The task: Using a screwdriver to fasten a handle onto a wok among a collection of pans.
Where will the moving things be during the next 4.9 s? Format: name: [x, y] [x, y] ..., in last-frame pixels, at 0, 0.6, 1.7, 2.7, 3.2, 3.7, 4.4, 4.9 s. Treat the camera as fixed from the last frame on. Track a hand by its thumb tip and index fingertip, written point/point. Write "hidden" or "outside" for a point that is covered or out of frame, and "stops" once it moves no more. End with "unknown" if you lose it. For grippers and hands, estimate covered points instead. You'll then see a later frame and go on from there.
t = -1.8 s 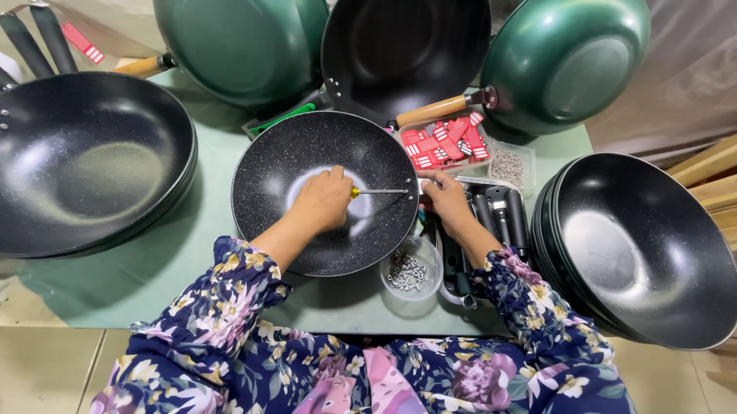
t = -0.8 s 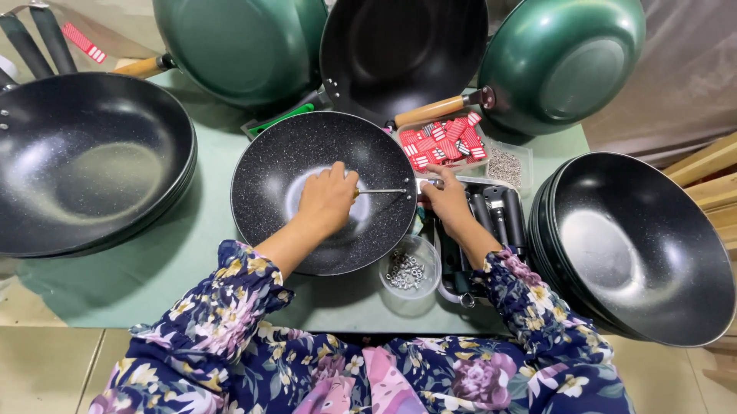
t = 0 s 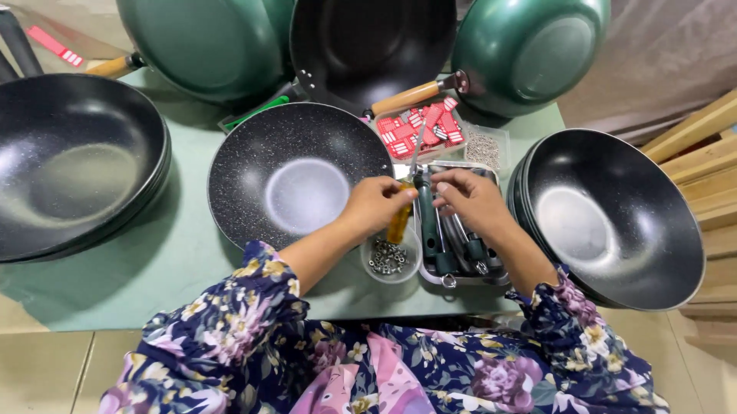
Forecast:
yellow-handled screwdriver: [405, 198] [463, 248] [453, 227] stops
black tubular handle grip: [468, 194] [468, 194] [464, 198] [457, 190] [414, 162] [324, 158] [313, 160] [318, 161]
left hand: [417, 192]/[407, 193] [466, 242]/[463, 247] [449, 188]/[449, 191] [452, 193]/[450, 195] [424, 202]/[410, 163] [333, 169]/[338, 142] [311, 172]/[307, 148] [343, 174]/[333, 149]
right hand: [442, 184]/[432, 175] [457, 220]/[454, 226] [476, 190]/[465, 185] [446, 197]/[461, 182] [412, 161]/[429, 118] [329, 169]/[328, 139] [344, 176]/[342, 150] [328, 183]/[327, 169]

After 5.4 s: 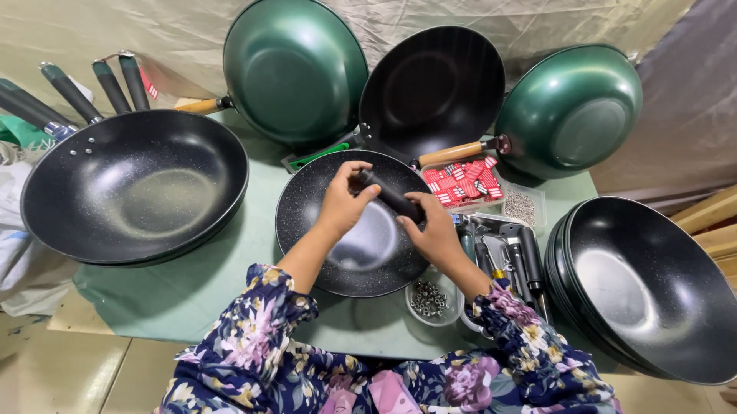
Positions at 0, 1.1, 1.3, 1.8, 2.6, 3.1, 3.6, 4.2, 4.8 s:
black tubular handle grip: [389, 195] [396, 199] [389, 198] [438, 197] [501, 229] [497, 229] [491, 239] stops
left hand: [377, 188]/[369, 168] [391, 197]/[382, 192] [398, 198]/[377, 198] [413, 198]/[400, 207] [466, 232]/[471, 210] [455, 237]/[455, 223] [450, 244]/[453, 228] stops
right hand: [400, 218]/[407, 195] [422, 194]/[417, 220] [406, 207]/[401, 200] [427, 205]/[430, 194] [495, 238]/[504, 225] [495, 237]/[491, 218] [492, 254]/[480, 231] [492, 251]/[475, 231] [492, 250]/[474, 230]

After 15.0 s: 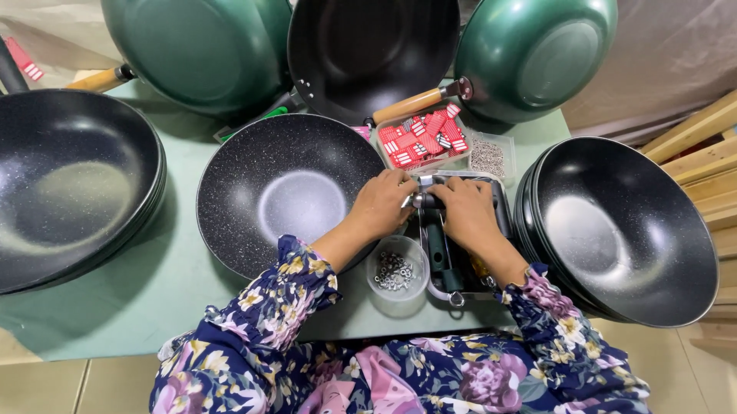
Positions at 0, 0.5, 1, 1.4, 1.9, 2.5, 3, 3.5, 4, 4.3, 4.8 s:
left hand: [408, 210]/[410, 194] [407, 212]/[408, 193] [404, 211]/[405, 194] [404, 210]/[404, 194] [409, 209]/[407, 192] [406, 210]/[406, 194] [407, 211]/[406, 195] [411, 213]/[411, 192] [412, 213]/[412, 190] [412, 218]/[412, 191] [425, 220]/[429, 197]
right hand: [452, 212]/[433, 192] [448, 213]/[433, 193] [439, 215]/[426, 194] [447, 214]/[430, 194] [450, 213]/[436, 193] [449, 212]/[433, 191] [449, 211]/[433, 191] [436, 214]/[428, 192] [484, 214]/[478, 213] [462, 257]/[460, 255] [492, 245]/[490, 241]

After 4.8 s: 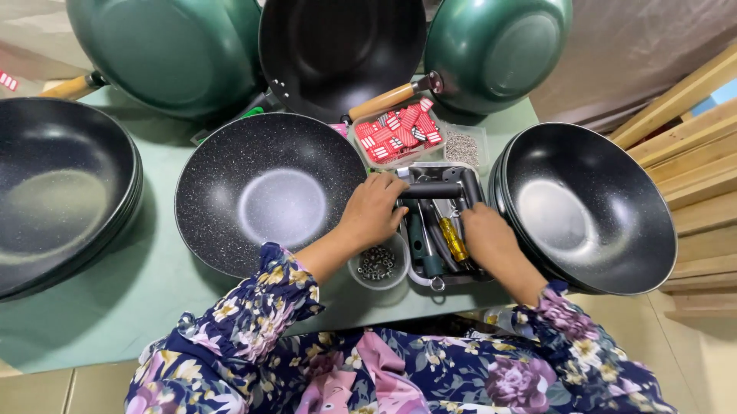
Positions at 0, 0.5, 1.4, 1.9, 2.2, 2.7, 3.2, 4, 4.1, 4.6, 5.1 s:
eye bolt rod with green end cap: [433, 265] [433, 265] [431, 264] [463, 286] [417, 265] [342, 228] [311, 191] [300, 191] [298, 192] [293, 183] [277, 172]
left hand: [403, 209]/[405, 187] [417, 239]/[419, 223] [400, 247]/[402, 233] [355, 264]/[354, 248] [336, 246]/[338, 228] [316, 200]/[319, 196] [244, 175]/[248, 171] [273, 200]/[280, 194] [272, 201]/[281, 194] [266, 185]/[271, 180] [238, 165]/[220, 147]
right hand: [469, 231]/[467, 227] [464, 227]/[465, 230] [419, 257]/[434, 261] [452, 285]/[463, 288] [409, 265]/[414, 262] [342, 245]/[347, 236] [335, 208]/[332, 176] [332, 182]/[325, 161] [329, 183]/[321, 164] [349, 167]/[345, 157] [359, 183]/[356, 179]

